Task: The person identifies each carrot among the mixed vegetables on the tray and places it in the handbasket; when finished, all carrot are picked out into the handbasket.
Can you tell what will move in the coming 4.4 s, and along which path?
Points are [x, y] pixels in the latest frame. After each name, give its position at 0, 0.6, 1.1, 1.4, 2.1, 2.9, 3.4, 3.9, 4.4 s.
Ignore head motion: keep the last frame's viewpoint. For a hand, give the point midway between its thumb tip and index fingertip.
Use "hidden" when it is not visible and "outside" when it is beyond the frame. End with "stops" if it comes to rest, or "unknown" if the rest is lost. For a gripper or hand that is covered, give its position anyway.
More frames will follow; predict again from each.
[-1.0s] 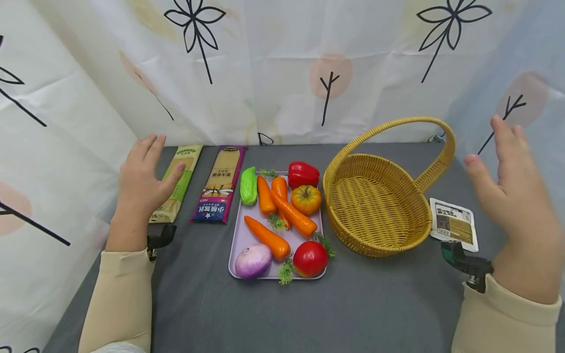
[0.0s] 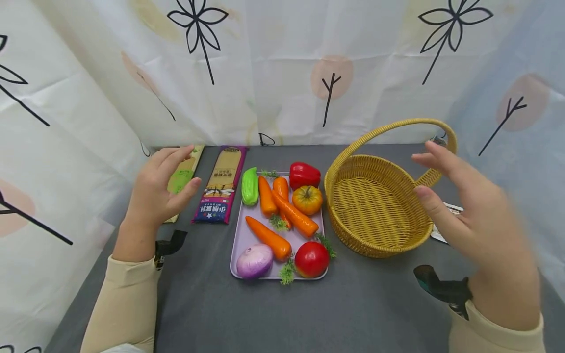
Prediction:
orange carrot with green leaves: [296, 217] [296, 217] [296, 217] [296, 217] [296, 217] [296, 214] [295, 213] [293, 206] [297, 186]
left hand: [194, 164] [203, 188] [220, 207] [227, 212] [233, 222] [236, 232] stops
right hand: [422, 166] [388, 178] [346, 192] [329, 196] [303, 215] [306, 229] [304, 230] [302, 218] [311, 204]

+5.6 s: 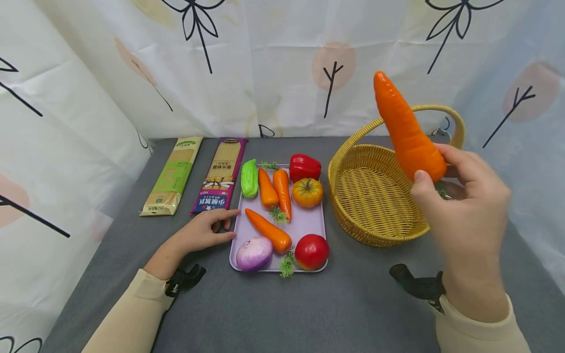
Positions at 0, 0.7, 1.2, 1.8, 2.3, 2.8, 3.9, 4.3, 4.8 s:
orange carrot with green leaves: [406, 132] [485, 126] [479, 141] [473, 156] [427, 158] [393, 164] [362, 186] [355, 195] [349, 196]
right hand: [425, 160] [515, 153] unknown

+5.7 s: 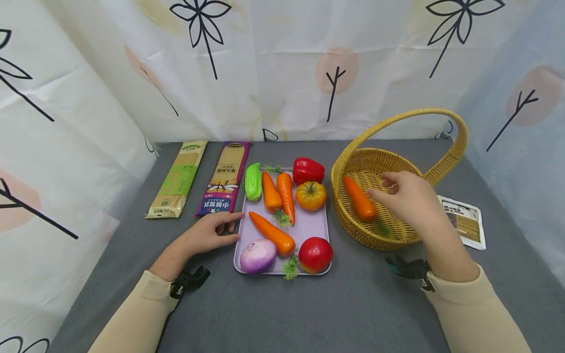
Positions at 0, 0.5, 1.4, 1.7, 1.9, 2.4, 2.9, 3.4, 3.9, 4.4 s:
orange carrot with green leaves: [274, 233] [274, 233] [274, 233] [274, 233] [274, 233] [274, 233] [271, 233] [269, 233] [269, 232] [273, 217]
right hand: [374, 184] [382, 176] [332, 207] [308, 222] [295, 232] [282, 244] [286, 255] [284, 253] [287, 251] [292, 232]

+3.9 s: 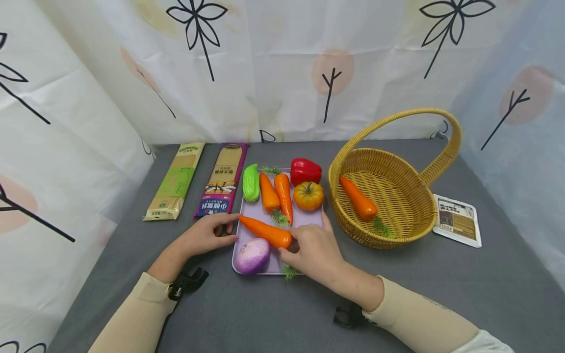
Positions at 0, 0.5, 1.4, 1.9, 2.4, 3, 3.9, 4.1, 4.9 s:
orange carrot with green leaves: [267, 232] [271, 217] [305, 181] [345, 161] [397, 148] [440, 147] [447, 156] [424, 158] [381, 175]
right hand: [285, 251] [290, 231] [328, 202] [366, 187] [421, 172] [479, 165] [479, 169] [452, 169] [396, 183]

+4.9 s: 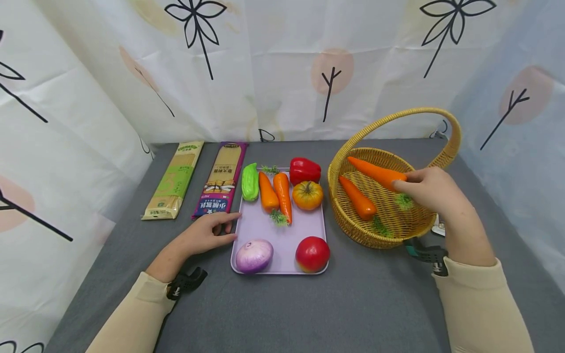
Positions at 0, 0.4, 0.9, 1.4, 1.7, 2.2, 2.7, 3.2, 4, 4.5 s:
orange carrot with green leaves: [380, 175] [375, 182] [367, 194] [361, 195] [365, 195] stops
right hand: [396, 183] [389, 191] [382, 212] [372, 215] [382, 199] [394, 177] [387, 172] [316, 178] [269, 204] [270, 215]

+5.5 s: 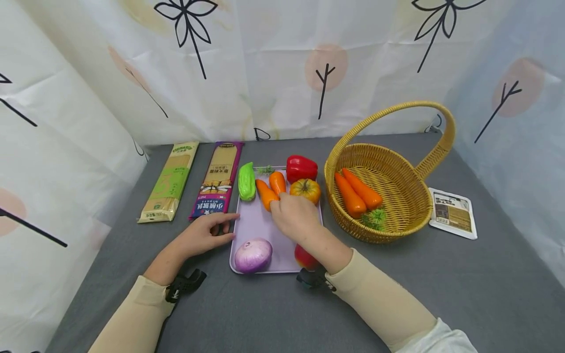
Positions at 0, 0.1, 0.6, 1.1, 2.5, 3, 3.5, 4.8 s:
orange carrot with green leaves: [267, 196] [268, 194] [269, 186] [281, 161] [418, 129] [456, 139] [431, 147] hidden
right hand: [275, 207] [273, 208] [273, 191] [294, 173] [462, 148] [499, 153] [467, 166] unknown

